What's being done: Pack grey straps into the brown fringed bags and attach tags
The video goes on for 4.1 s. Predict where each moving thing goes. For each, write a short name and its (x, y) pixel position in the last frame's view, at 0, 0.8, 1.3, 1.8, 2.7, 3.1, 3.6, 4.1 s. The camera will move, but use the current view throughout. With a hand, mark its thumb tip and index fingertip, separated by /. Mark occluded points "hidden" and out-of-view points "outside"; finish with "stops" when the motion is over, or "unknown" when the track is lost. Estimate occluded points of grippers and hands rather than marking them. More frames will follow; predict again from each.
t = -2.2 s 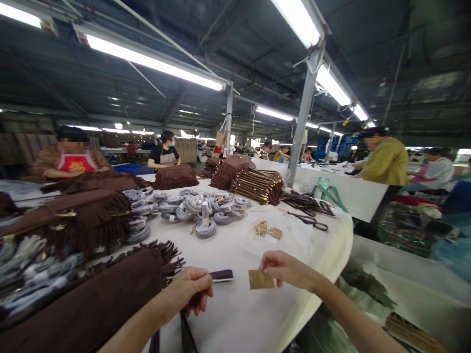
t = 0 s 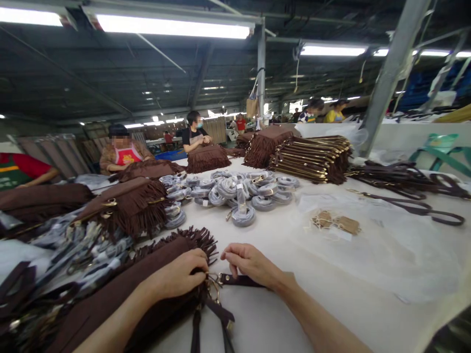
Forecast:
brown paper hang tag: (290, 278) (284, 284) (270, 281) (268, 270) hidden hidden (234, 267) hidden
brown fringed bag: (136, 289) (139, 287) (135, 283) (126, 286) (125, 288) (126, 286) (131, 281) (132, 280)
left hand: (200, 275)/(208, 280) (203, 274)/(203, 280) (199, 271)/(199, 274) (193, 284)/(195, 280) (192, 289)/(195, 285) (190, 290)/(201, 285) (191, 283)/(199, 287) (186, 285)/(194, 276)
right hand: (225, 258)/(221, 266) (221, 267)/(217, 271) (215, 283)/(213, 289) (217, 257)/(214, 263) (210, 259)/(208, 267) (204, 281)/(208, 282) (217, 237)/(221, 241) (209, 277)/(208, 279)

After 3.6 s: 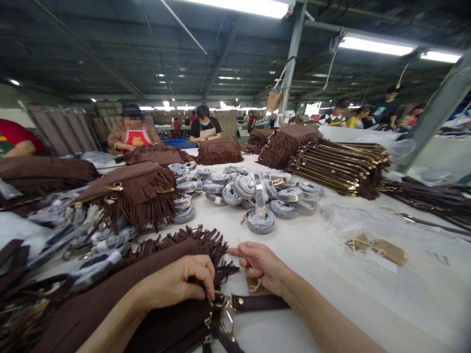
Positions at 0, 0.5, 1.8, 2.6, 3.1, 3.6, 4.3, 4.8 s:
brown paper hang tag: (255, 284) hidden hidden (269, 273) (273, 272) hidden hidden hidden
brown fringed bag: (132, 292) (134, 289) (138, 291) (133, 294) (135, 289) (139, 292) (130, 302) (132, 299)
left hand: (205, 300)/(216, 309) (198, 301)/(208, 291) (208, 298)/(216, 300) (204, 299)/(210, 295) (217, 282)/(208, 291) (220, 258)/(211, 267) (221, 266)/(213, 271) (220, 285)/(216, 291)
right hand: (235, 244)/(239, 248) (228, 296)/(225, 298) (234, 272)/(230, 278) (222, 288)/(218, 295) (225, 280)/(219, 283) (216, 272)/(215, 281) (217, 306)/(211, 302) (219, 270)/(226, 277)

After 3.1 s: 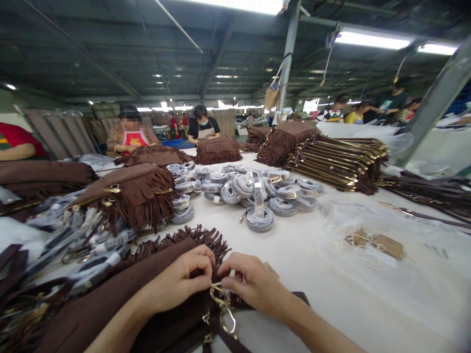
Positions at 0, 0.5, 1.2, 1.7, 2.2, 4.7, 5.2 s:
brown fringed bag: (132, 290) (135, 294) (127, 305) (128, 301) (129, 301) (32, 255) outside
left hand: (215, 281)/(206, 290) (218, 257)/(210, 266) (220, 265)/(212, 271) (219, 284)/(215, 290) (216, 271)/(212, 280) (3, 220)/(20, 201) unknown
right hand: (224, 279)/(218, 282) (215, 272)/(214, 280) (216, 305)/(210, 301) (218, 269)/(224, 276) (226, 290)/(226, 287) unknown

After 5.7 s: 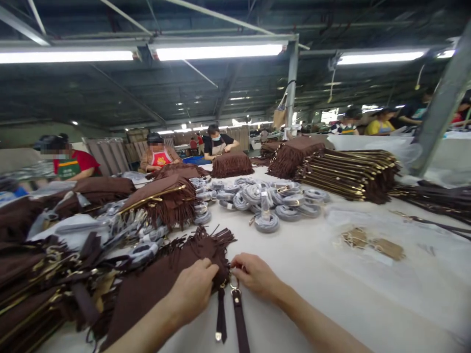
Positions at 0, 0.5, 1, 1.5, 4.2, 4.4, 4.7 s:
brown fringed bag: (166, 289) (170, 284) (203, 264) hidden (198, 262) (196, 261) (189, 261)
left hand: (209, 283)/(218, 282) (227, 298)/(221, 301) (124, 338)/(138, 342) outside unknown
right hand: (235, 275)/(231, 272) (236, 284)/(227, 275) (255, 260)/(250, 264) unknown

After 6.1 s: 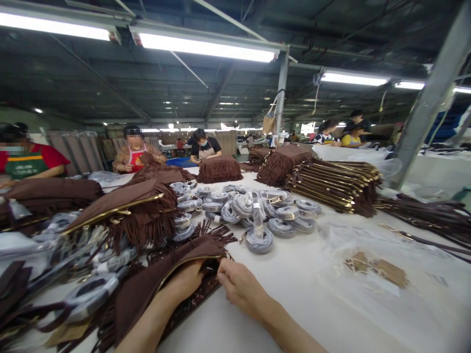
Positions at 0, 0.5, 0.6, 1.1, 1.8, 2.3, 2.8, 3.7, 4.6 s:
brown fringed bag: (166, 279) (167, 280) (171, 280) (170, 279) (217, 254) (208, 255) (200, 255) (187, 288) (188, 295)
coiled grey strap: (242, 205) (242, 205) (242, 205) (242, 205) (242, 205) (248, 206) (210, 204) (148, 296) (153, 300)
left hand: (203, 266)/(215, 255) (204, 262)/(210, 263) (207, 263)/(210, 274) (207, 265)/(214, 273) (225, 230)/(229, 242) (259, 218)/(257, 221) (213, 204)/(212, 210) (191, 261)/(201, 258) (203, 267)/(204, 281)
right hand: (224, 276)/(220, 281) (226, 274)/(225, 282) (227, 276)/(226, 284) (222, 272)/(220, 280) (213, 268)/(216, 270) unknown

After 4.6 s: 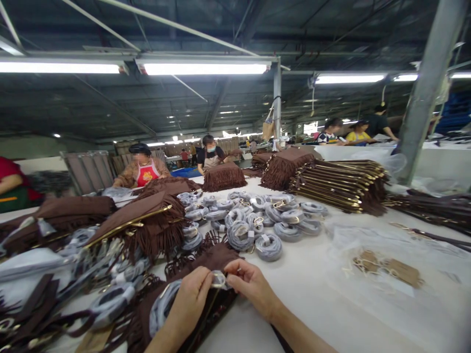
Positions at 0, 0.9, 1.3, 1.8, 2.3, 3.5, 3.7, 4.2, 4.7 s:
coiled grey strap: (168, 305) (166, 306) (164, 307) (163, 308) (165, 307) (168, 303) (183, 304) (165, 304) (168, 309)
left hand: (212, 273)/(214, 287) (206, 276)/(213, 285) (204, 278)/(213, 282) (203, 277)/(211, 279) (206, 274)/(211, 279) (210, 286)/(214, 292) (197, 294)/(201, 303) (206, 286)/(206, 299) (222, 285)/(220, 299)
right hand: (225, 280)/(227, 275) (223, 280)/(227, 282) (224, 279)/(226, 288) (224, 285)/(224, 289) (223, 285)/(222, 290) (232, 275)/(236, 286) (230, 278)/(235, 289) (231, 277)/(234, 286) (231, 276)/(233, 284)

